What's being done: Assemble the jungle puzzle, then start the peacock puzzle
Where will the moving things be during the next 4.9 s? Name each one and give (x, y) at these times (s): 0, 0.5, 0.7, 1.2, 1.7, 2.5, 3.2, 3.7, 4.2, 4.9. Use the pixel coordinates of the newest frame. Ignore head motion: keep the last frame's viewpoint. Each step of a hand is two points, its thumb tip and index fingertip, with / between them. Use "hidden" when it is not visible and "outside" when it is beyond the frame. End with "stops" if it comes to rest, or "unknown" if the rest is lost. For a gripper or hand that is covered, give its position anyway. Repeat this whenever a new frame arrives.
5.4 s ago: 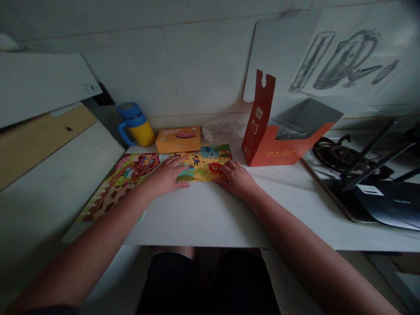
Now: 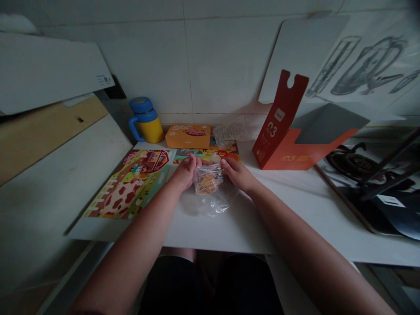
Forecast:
clear plastic bag: (211, 186) (218, 176) (226, 172) (221, 167) (217, 156) (236, 138) (219, 140) (204, 127) (207, 120) (208, 122)
pile of puzzle pieces: (209, 181) (221, 180) (226, 190) (228, 199) (224, 193) stops
left hand: (193, 152)/(196, 169) (196, 149)/(204, 157) (208, 157)/(211, 162) (212, 160)/(209, 162) (204, 153)/(202, 151) (206, 153)/(214, 159) (215, 164)/(214, 164) (214, 165)/(213, 166) (211, 167)/(212, 168) (219, 179)/(221, 169)
right hand: (220, 161)/(219, 167) (235, 154)/(234, 160) (245, 150)/(242, 155) (239, 151)/(239, 150) (231, 158)/(232, 158) (251, 145)/(249, 150) (242, 150)/(247, 144) (224, 158)/(217, 148) (224, 125)/(229, 117) (226, 232)/(228, 208)

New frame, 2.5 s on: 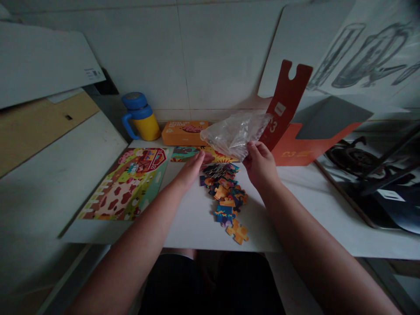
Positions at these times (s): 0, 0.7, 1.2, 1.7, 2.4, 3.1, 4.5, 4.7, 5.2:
clear plastic bag: (235, 134) (217, 136) (201, 123) (204, 116) stops
left hand: (204, 151)/(212, 156) (213, 162)/(212, 162) (212, 163)/(212, 164) (210, 165)/(210, 166) (218, 177)/(220, 167) (215, 178)/(216, 171) stops
right hand: (250, 142)/(248, 147) (242, 147)/(246, 141) (222, 156)/(215, 145) (222, 121)/(227, 112) (226, 232)/(228, 207) (265, 212)/(259, 203) (251, 227)/(239, 220) (257, 233)/(245, 219) (266, 235)/(271, 224)

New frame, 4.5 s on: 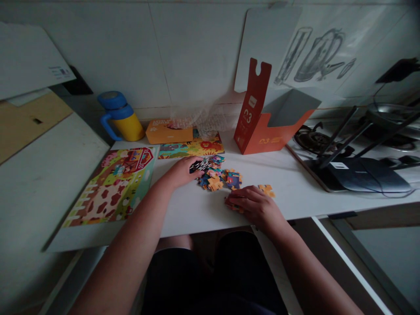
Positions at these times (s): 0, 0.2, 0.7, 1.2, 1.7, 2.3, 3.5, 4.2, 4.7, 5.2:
blue puzzle piece: hidden hidden (254, 207) (258, 174) stops
teal puzzle piece with orange back: (266, 190) (266, 190) (266, 190) (266, 190) (271, 192) (283, 199) hidden (285, 193) stops
blue and red patterned puzzle piece: hidden hidden hidden hidden hidden hidden (251, 184) (251, 189) (277, 181) (277, 176)
right hand: (237, 207)/(227, 202) (242, 211)/(231, 200) (250, 211)/(253, 201) (264, 175)/(261, 167) (266, 199)/(266, 192) (269, 194)/(269, 195) (253, 178)/(251, 184) (247, 195)/(251, 189) (272, 186)/(281, 178) (253, 194)/(261, 190)

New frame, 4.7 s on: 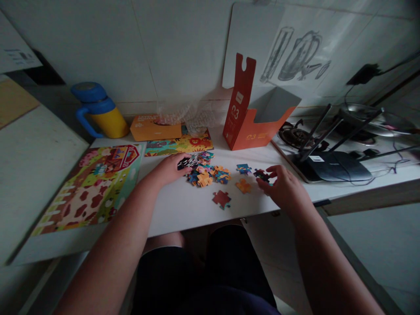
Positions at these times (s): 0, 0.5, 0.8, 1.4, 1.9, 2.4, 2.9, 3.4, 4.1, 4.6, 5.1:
multicolored puzzle piece: hidden hidden hidden hidden (223, 172) (227, 164) (229, 163) (234, 159) (236, 155) stops
right hand: (258, 179)/(266, 172) (241, 188)/(248, 184) (243, 189)/(247, 189) (252, 181)/(250, 181) (222, 176)/(222, 174) (229, 164)/(228, 168) (232, 160)/(235, 163) (233, 163)/(233, 161) (235, 168)/(238, 166) (230, 175)/(229, 174) (230, 176)/(229, 178)

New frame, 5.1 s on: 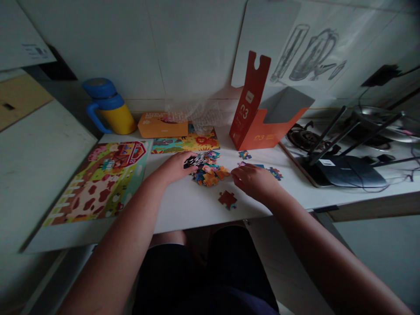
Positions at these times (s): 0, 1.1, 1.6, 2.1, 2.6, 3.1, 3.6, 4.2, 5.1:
white and teal puzzle piece: hidden (223, 172) (223, 173) (224, 171) (234, 164) hidden hidden hidden (231, 167)
left hand: (197, 167)/(198, 157) (196, 168)/(198, 157) (183, 156)/(187, 154) (175, 155)/(179, 154) (180, 163)/(182, 159) (176, 148)/(170, 151) (185, 161)/(179, 163) (178, 158)/(172, 164) (191, 165)/(194, 159)
right hand: (237, 177)/(236, 179) (221, 178)/(226, 170) (221, 179)/(226, 172) (225, 171)/(226, 173) (236, 159)/(240, 158) (213, 152)/(220, 146) (211, 155)/(220, 152) (213, 157)/(221, 150) (231, 145)/(228, 144)

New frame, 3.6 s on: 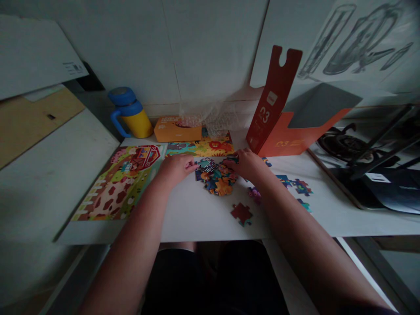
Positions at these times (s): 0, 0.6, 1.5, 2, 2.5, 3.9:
light turquoise puzzle piece: hidden hidden (198, 167) (190, 164) (188, 183) (188, 187)
left hand: (197, 166)/(192, 168) (191, 163)/(184, 169) (203, 171)/(207, 165) (197, 166)/(198, 167) (196, 189)/(192, 186) (190, 157)/(193, 156)
right hand: (225, 161)/(235, 158) (227, 163)/(236, 156) (248, 151)/(245, 150) (229, 162)/(232, 159) (239, 160)/(240, 155) (234, 153)/(235, 157)

